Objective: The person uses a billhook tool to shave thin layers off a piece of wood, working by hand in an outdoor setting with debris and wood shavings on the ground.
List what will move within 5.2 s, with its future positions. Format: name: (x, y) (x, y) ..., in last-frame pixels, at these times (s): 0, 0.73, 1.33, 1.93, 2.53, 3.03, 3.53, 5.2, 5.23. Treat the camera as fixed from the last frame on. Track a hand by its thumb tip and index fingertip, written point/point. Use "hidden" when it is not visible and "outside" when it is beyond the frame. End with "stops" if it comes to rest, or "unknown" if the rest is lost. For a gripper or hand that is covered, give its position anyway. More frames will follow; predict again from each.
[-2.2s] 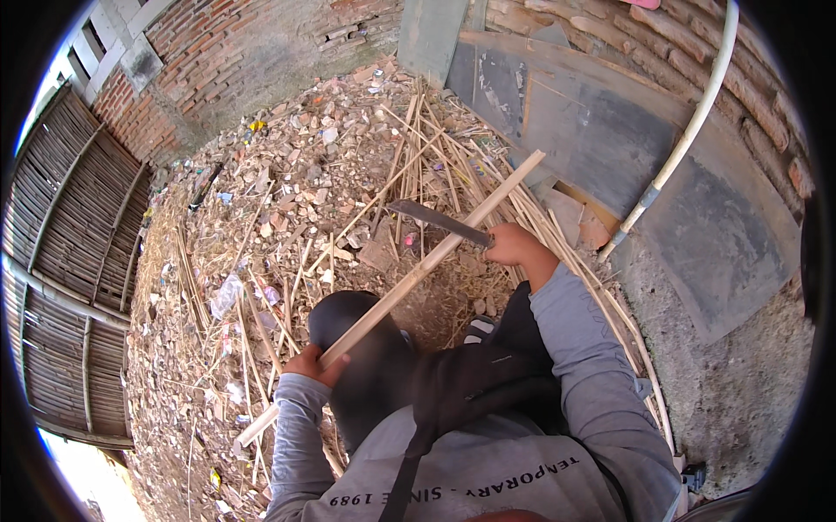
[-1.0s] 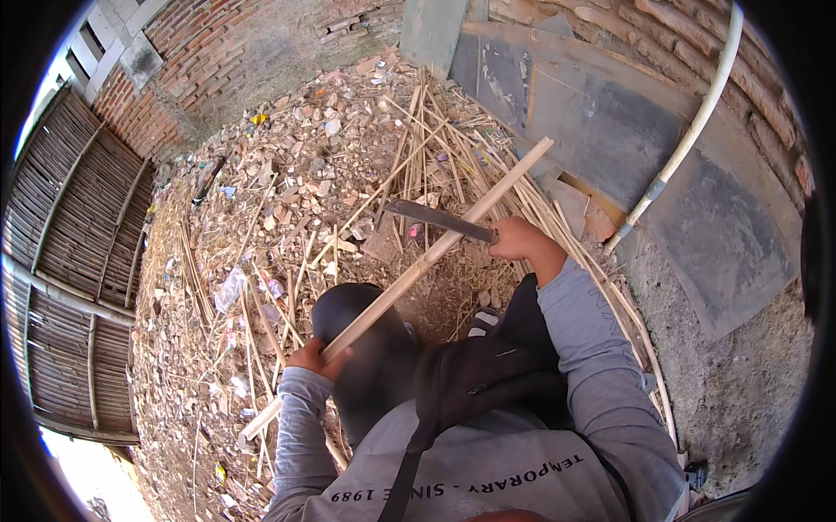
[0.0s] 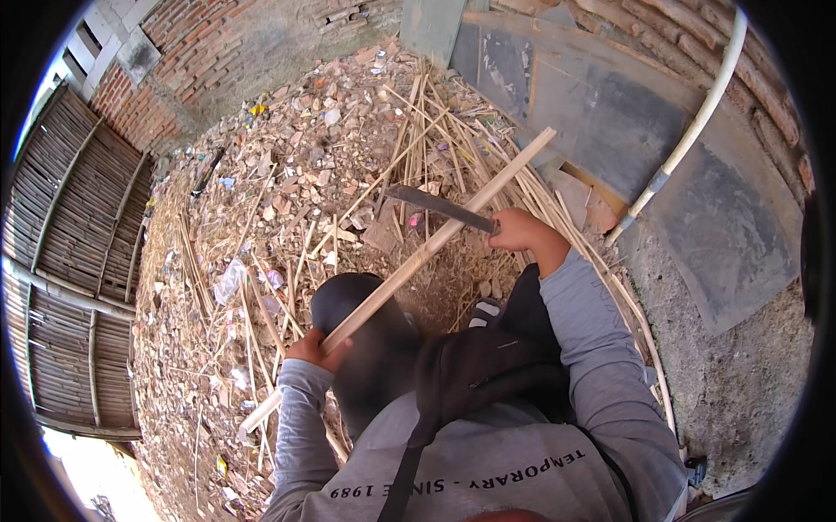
dark curved billhook: (448, 209) (449, 209) (449, 208) (450, 207) (451, 208) (458, 190) (442, 224) (448, 210) (445, 215)

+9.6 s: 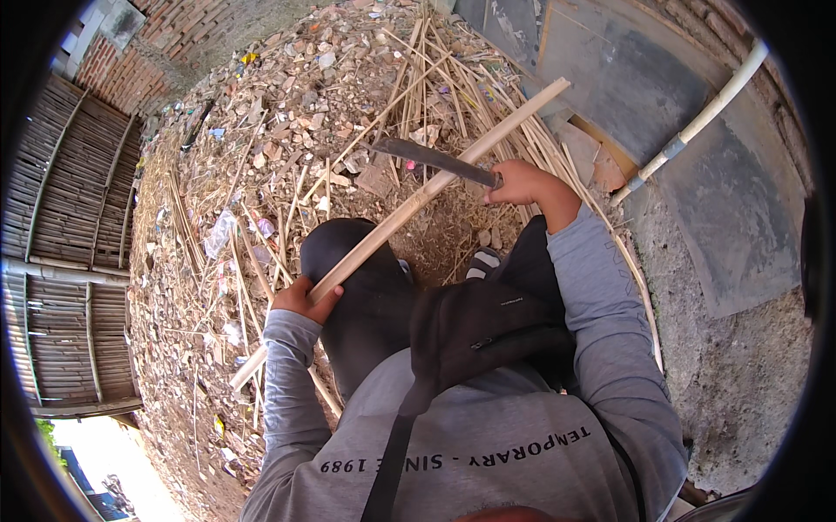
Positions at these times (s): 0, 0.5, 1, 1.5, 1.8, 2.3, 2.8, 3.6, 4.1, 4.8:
dark curved billhook: (443, 161) (443, 160) (448, 163) (455, 143) (440, 169) (442, 167) (452, 151) (455, 147) (441, 151) (443, 153)
right hand: (489, 201)/(496, 191) (488, 201)/(496, 191) (499, 187)/(501, 172) (498, 188)/(501, 175) (492, 194)/(498, 181) (492, 196)/(497, 182) (496, 191)/(501, 177) (494, 189)/(503, 175) (482, 191)/(492, 175) (485, 196)/(493, 184)

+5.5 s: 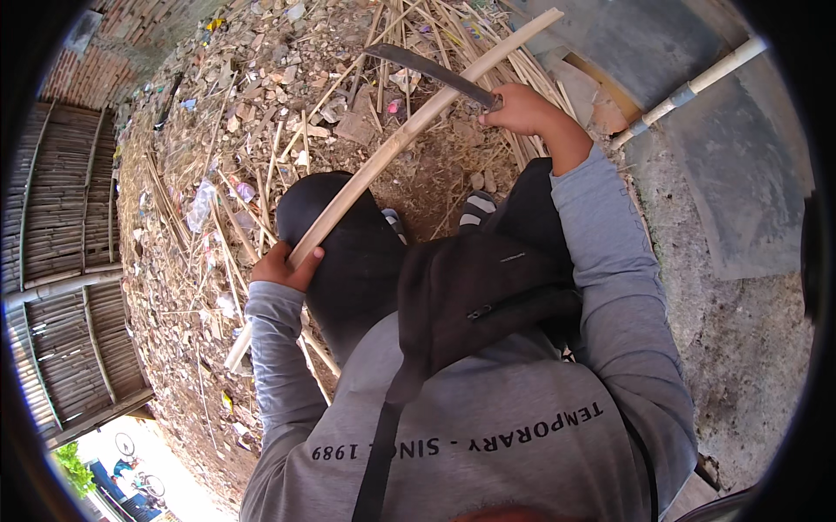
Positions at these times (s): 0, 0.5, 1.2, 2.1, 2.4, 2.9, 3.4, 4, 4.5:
dark curved billhook: (443, 74) (433, 87) (440, 89) (433, 89) stops
right hand: (481, 121)/(491, 106) (478, 131)/(488, 118) stops

